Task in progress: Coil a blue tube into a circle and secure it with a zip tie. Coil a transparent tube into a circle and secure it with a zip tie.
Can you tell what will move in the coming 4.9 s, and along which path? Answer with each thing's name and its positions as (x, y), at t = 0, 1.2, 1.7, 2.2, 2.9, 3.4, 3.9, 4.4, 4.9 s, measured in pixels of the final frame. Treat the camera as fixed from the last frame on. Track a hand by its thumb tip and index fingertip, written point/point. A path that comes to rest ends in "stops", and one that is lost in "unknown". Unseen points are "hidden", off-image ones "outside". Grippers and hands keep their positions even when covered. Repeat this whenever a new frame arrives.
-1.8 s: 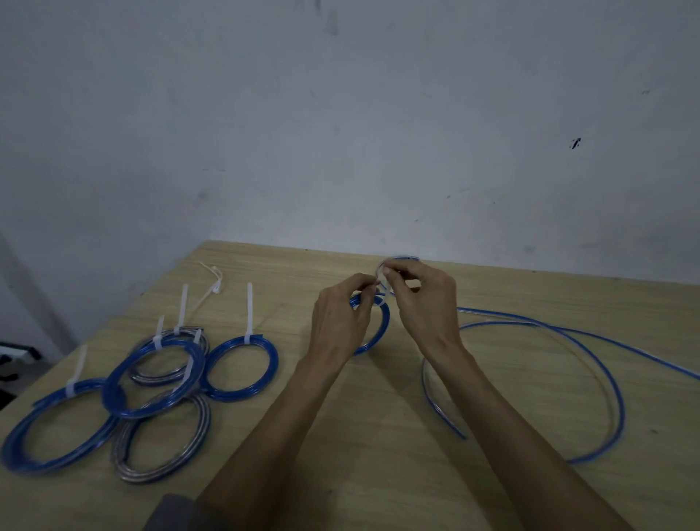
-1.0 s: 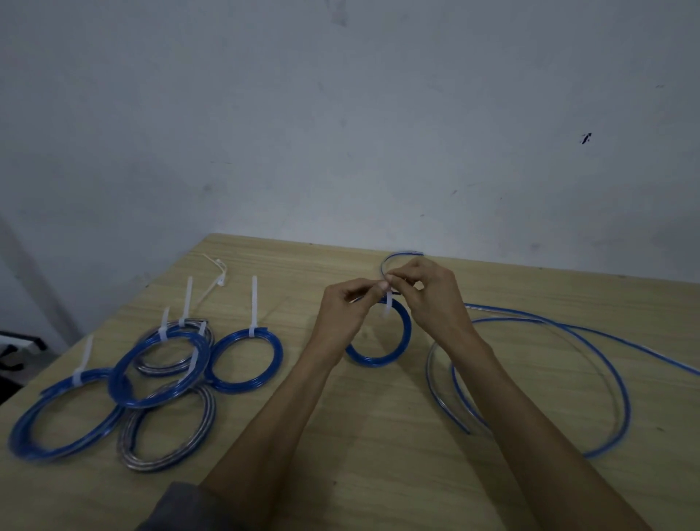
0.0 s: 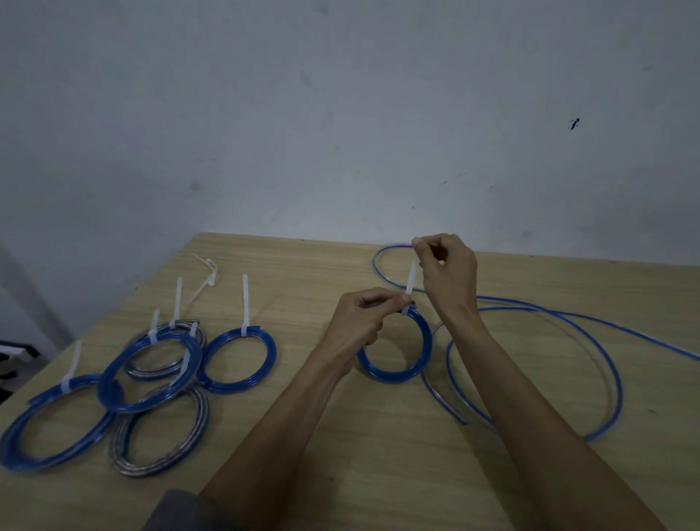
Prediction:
blue tube coil: (395, 345) (242, 353) (236, 362) stops
white zip tie: (411, 278) (241, 287) (244, 303) stops
transparent blue-striped tube: (612, 370) (612, 370) (612, 370) (612, 370) (616, 369) (500, 332) (501, 248) (457, 250) (422, 302)
left hand: (407, 296)/(412, 299) (233, 302)/(240, 309) (292, 308)/(302, 303) (420, 355)/(436, 350) (429, 356)/(432, 346) (439, 354)/(445, 382) (432, 227)/(461, 240) (463, 290)/(451, 297) (424, 316)/(414, 314)
right hand: (418, 239)/(415, 245) (269, 318)/(267, 322) (329, 334)/(328, 335) (469, 393)/(473, 393) (470, 385)/(467, 371) (551, 345)/(543, 332) (520, 321)/(522, 316) (456, 321)/(455, 352) (467, 328)/(460, 324)

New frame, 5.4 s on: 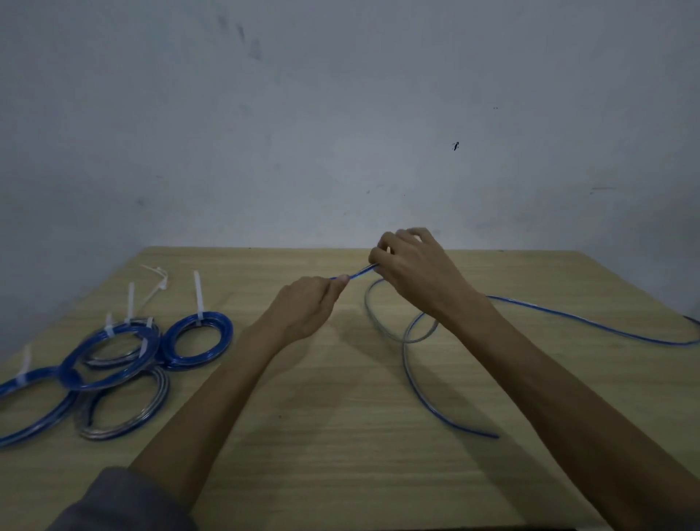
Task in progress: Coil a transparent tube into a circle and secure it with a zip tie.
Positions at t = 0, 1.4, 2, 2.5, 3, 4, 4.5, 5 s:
transparent blue-striped tube: (363, 273) (300, 207) (301, 215) (318, 227) (332, 245) (340, 267) (340, 257) (338, 241)
left hand: (345, 273)/(329, 305) (272, 173)/(251, 212) (243, 183)/(272, 216) (282, 199)/(289, 232) (311, 205)/(313, 236) (341, 229)/(348, 260) (313, 225)/(322, 248) (311, 232)/(313, 252)
right hand: (384, 270)/(380, 260) (308, 166)/(331, 209) (313, 205)/(315, 225) (345, 198)/(337, 238) (345, 209)/(344, 240) (350, 230)/(351, 257) (351, 225)/(341, 247) (368, 214)/(346, 232)

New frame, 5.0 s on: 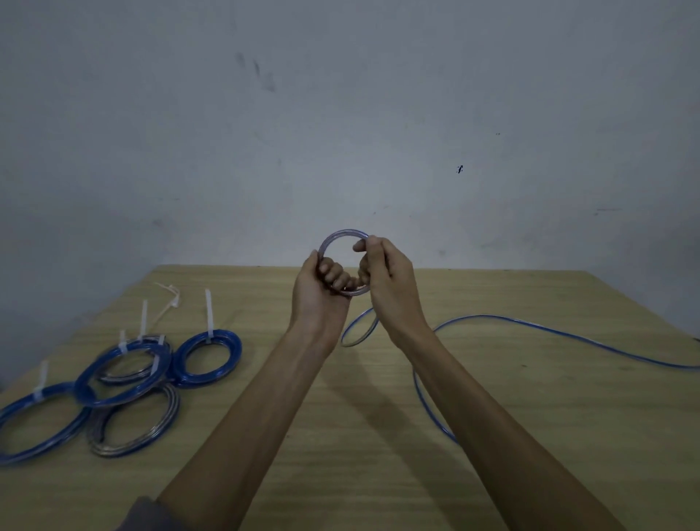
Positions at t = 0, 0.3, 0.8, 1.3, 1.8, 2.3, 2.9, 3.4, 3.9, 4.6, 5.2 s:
transparent blue-striped tube: (346, 262) (353, 270) (354, 270) (356, 271) (357, 283) (363, 273) (366, 280) (358, 275) (349, 242) (350, 258) (340, 259)
left hand: (320, 254)/(322, 273) (329, 229)/(325, 259) (331, 234)/(333, 259) (340, 234)/(350, 264) (349, 235)/(351, 268) (337, 235)/(347, 265) (350, 243)/(352, 274) (338, 232)/(329, 260) (307, 220)/(318, 248) (324, 232)/(338, 263) (301, 231)/(325, 252)
right hand: (375, 237)/(355, 254) (368, 241)/(352, 261) (370, 247)/(356, 267) (374, 240)/(355, 258) (369, 248)/(359, 276) (379, 245)/(374, 275) (380, 248)/(376, 277) (384, 252)/(373, 259) (386, 255)/(372, 244) (373, 283)/(353, 287) (349, 325)/(347, 318)

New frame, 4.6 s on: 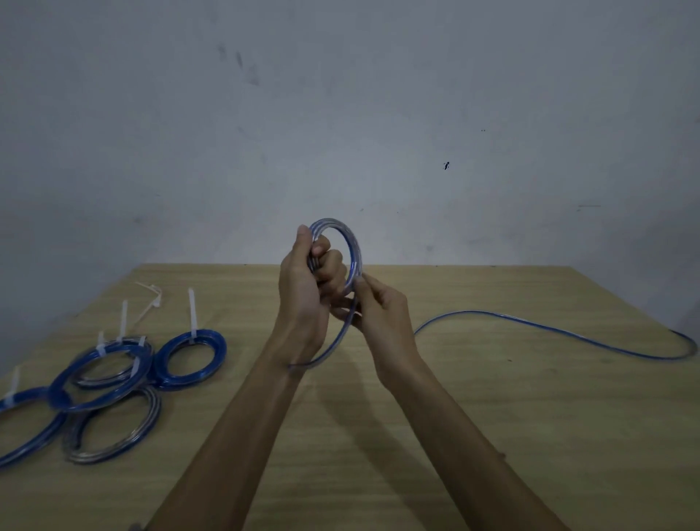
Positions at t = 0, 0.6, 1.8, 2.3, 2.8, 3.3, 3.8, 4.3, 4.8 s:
transparent blue-striped tube: (335, 255) (325, 256) (338, 263) (359, 270) (359, 313) (339, 324) (254, 306) (177, 266) (113, 273)
left hand: (308, 228)/(322, 259) (285, 227)/(308, 249) (314, 229)/(338, 266) (344, 240)/(349, 282) (332, 245)/(338, 298) (330, 267)/(317, 306) (250, 260)/(252, 294) (172, 227)/(177, 254) (107, 237)/(112, 263)
right hand: (358, 279)/(338, 284) (334, 323)/(332, 316) (341, 306)/(345, 310) (340, 312)/(346, 323) (347, 265)/(338, 259) (344, 277)/(337, 287) (263, 276)/(260, 279) (190, 242)/(190, 248) (161, 280)/(176, 285)

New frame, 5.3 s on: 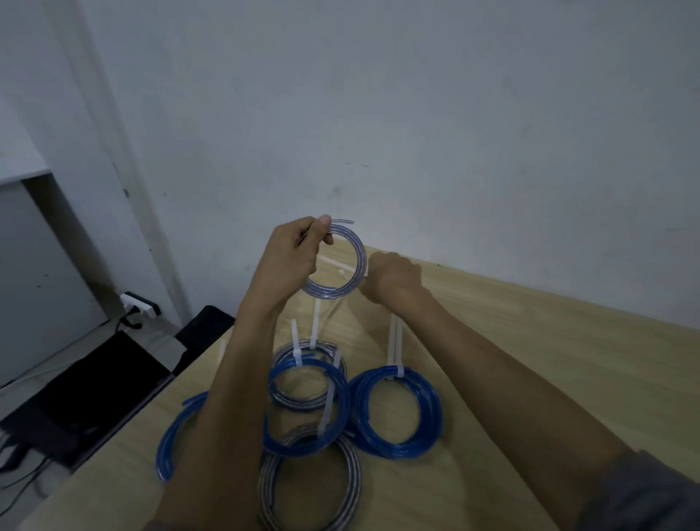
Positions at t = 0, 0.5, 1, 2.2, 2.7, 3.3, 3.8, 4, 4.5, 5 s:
transparent blue-striped tube: (334, 261) (467, 275) (627, 315) outside outside outside outside outside (683, 437) (558, 383)
white zip tie: (343, 267) (506, 236) (600, 292) (673, 305) (670, 316) (694, 333) outside outside (670, 342) (538, 275)
left hand: (327, 212)/(331, 245) (426, 224)/(436, 255) (542, 250)/(550, 290) (633, 287)/(633, 290) (640, 302)/(664, 302) (678, 303)/(692, 308) outside outside (639, 356)/(635, 363) (505, 302)/(512, 315)
right hand: (363, 275)/(373, 272) (550, 271)/(557, 295) (630, 321)/(659, 356) outside/(682, 276) (678, 296)/(653, 301) (689, 300)/(682, 296) outside outside (644, 301)/(628, 322) (541, 290)/(523, 305)

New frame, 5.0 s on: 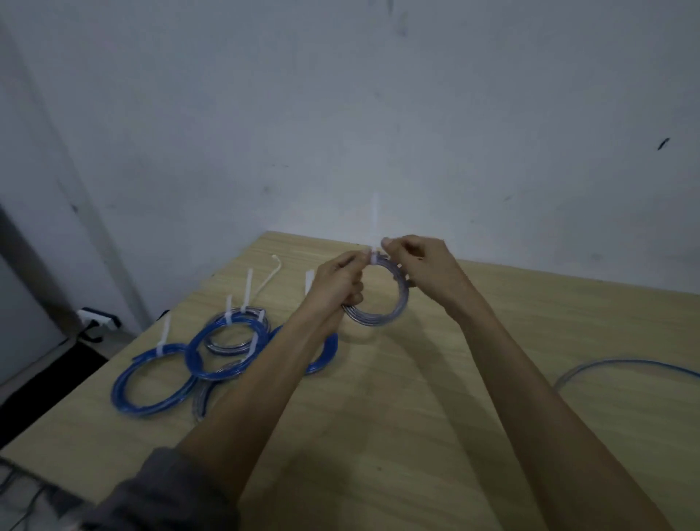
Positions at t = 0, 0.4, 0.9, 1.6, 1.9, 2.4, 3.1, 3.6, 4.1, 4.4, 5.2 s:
transparent blue-striped tube: (376, 290) (261, 323) (240, 343) (240, 353) stops
white zip tie: (375, 228) (271, 268) (255, 305) (264, 316) stops
transparent blue-striped tube: (623, 361) (623, 361) (623, 361) (623, 361) outside outside outside outside outside outside (527, 428)
left hand: (370, 253)/(376, 262) (258, 286)/(262, 303) (245, 300)/(248, 306) (447, 377)/(449, 381) (448, 385)/(450, 381) (493, 403)/(479, 405) (488, 393)/(504, 374) (482, 385)/(486, 386) (435, 331)/(446, 366) (497, 396)/(472, 438) (469, 391)/(452, 410)
right hand: (386, 240)/(381, 254) (279, 295)/(282, 304) (267, 309)/(290, 338) (509, 427)/(528, 398) (547, 454)/(565, 458) (526, 407)/(526, 402) (521, 343)/(509, 348) (485, 366)/(469, 370) (448, 397)/(458, 409) (482, 390)/(486, 398) (518, 354)/(495, 346)

